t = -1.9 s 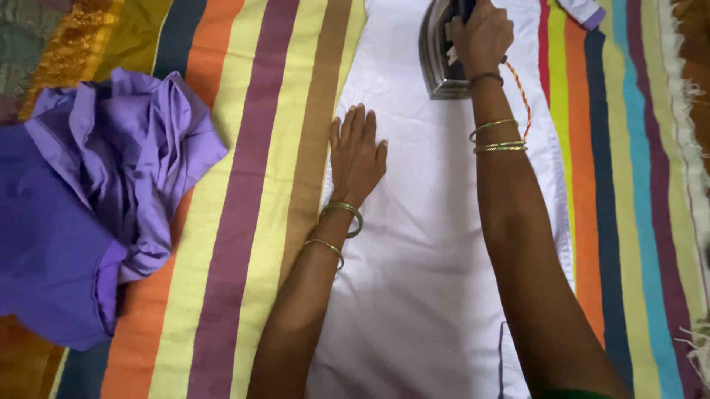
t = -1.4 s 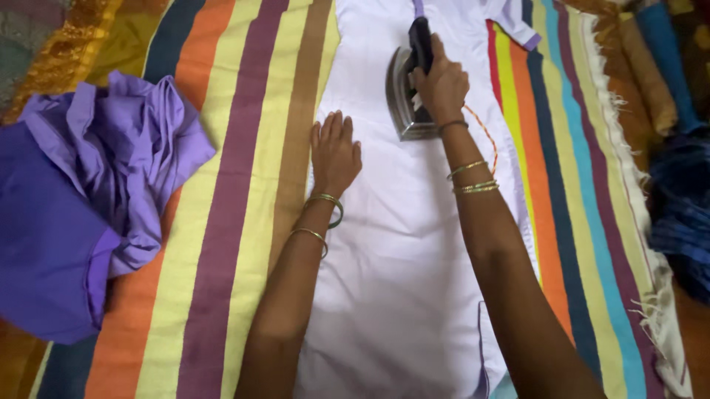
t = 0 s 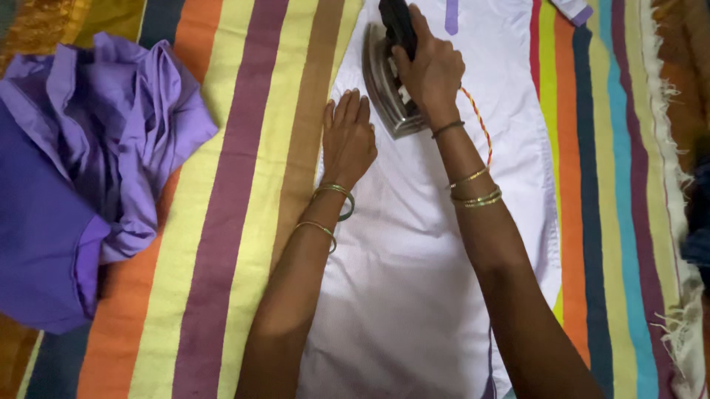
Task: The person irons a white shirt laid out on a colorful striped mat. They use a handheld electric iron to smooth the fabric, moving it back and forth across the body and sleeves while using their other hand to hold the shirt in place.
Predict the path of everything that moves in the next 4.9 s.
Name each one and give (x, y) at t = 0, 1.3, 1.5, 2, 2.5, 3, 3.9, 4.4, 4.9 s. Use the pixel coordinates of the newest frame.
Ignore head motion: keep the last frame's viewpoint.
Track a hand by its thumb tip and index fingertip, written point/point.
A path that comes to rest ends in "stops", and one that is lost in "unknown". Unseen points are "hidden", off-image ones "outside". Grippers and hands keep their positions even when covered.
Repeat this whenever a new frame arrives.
electric iron with black handle: (395, 71) (402, 117) (416, 152) (472, 221) (487, 191) (489, 141) (479, 103) (481, 89) (490, 134)
left hand: (370, 127)/(363, 98) (352, 134)/(346, 95) (349, 130)/(344, 97) (367, 135)/(355, 98) (388, 146)/(379, 116) (389, 145)/(382, 115) (390, 146)/(384, 117) stops
right hand: (396, 49)/(416, 1) (403, 103)/(421, 54) (419, 139)/(439, 92) (478, 209)/(504, 171) (498, 181)/(527, 146) (500, 128)/(529, 92) (494, 78)/(520, 67) (492, 67)/(523, 51) (498, 119)/(525, 99)

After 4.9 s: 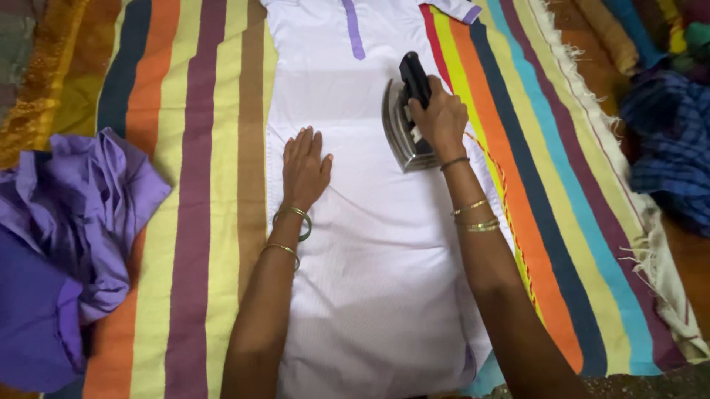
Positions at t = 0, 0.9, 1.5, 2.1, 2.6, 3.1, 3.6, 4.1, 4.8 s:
electric iron with black handle: (410, 117) (408, 116) (410, 86) (411, 87) (405, 125) (377, 158) (371, 136) (361, 104) (350, 81)
right hand: (412, 102)/(428, 79) (411, 101)/(426, 82) (413, 66)/(431, 48) (411, 70)/(432, 59) (405, 112)/(426, 98) (377, 147)/(393, 124) (373, 122)/(387, 101) (360, 85)/(376, 71) (346, 63)/(364, 45)

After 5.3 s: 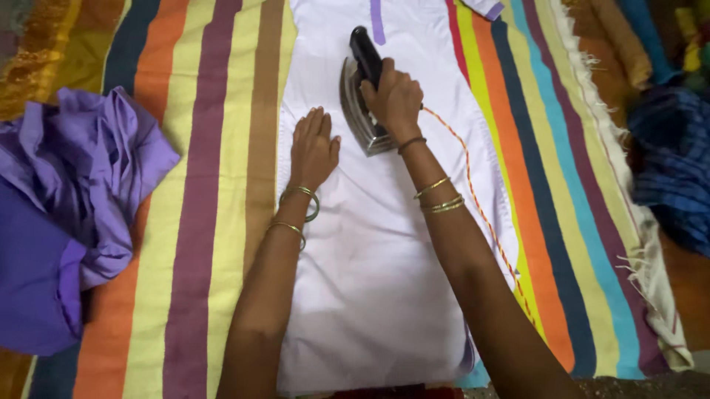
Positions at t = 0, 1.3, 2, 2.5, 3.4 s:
electric iron with black handle: (365, 98) (358, 138) (345, 108) (376, 149) (449, 200)
left hand: (338, 138)/(326, 116) (323, 139)/(321, 111) (309, 138)/(301, 110) (302, 133)/(281, 113) (305, 133)/(287, 114)
right hand: (365, 83)/(385, 69) (360, 125)/(373, 107) (341, 93)/(358, 83) (376, 135)/(394, 122) (453, 189)/(472, 175)

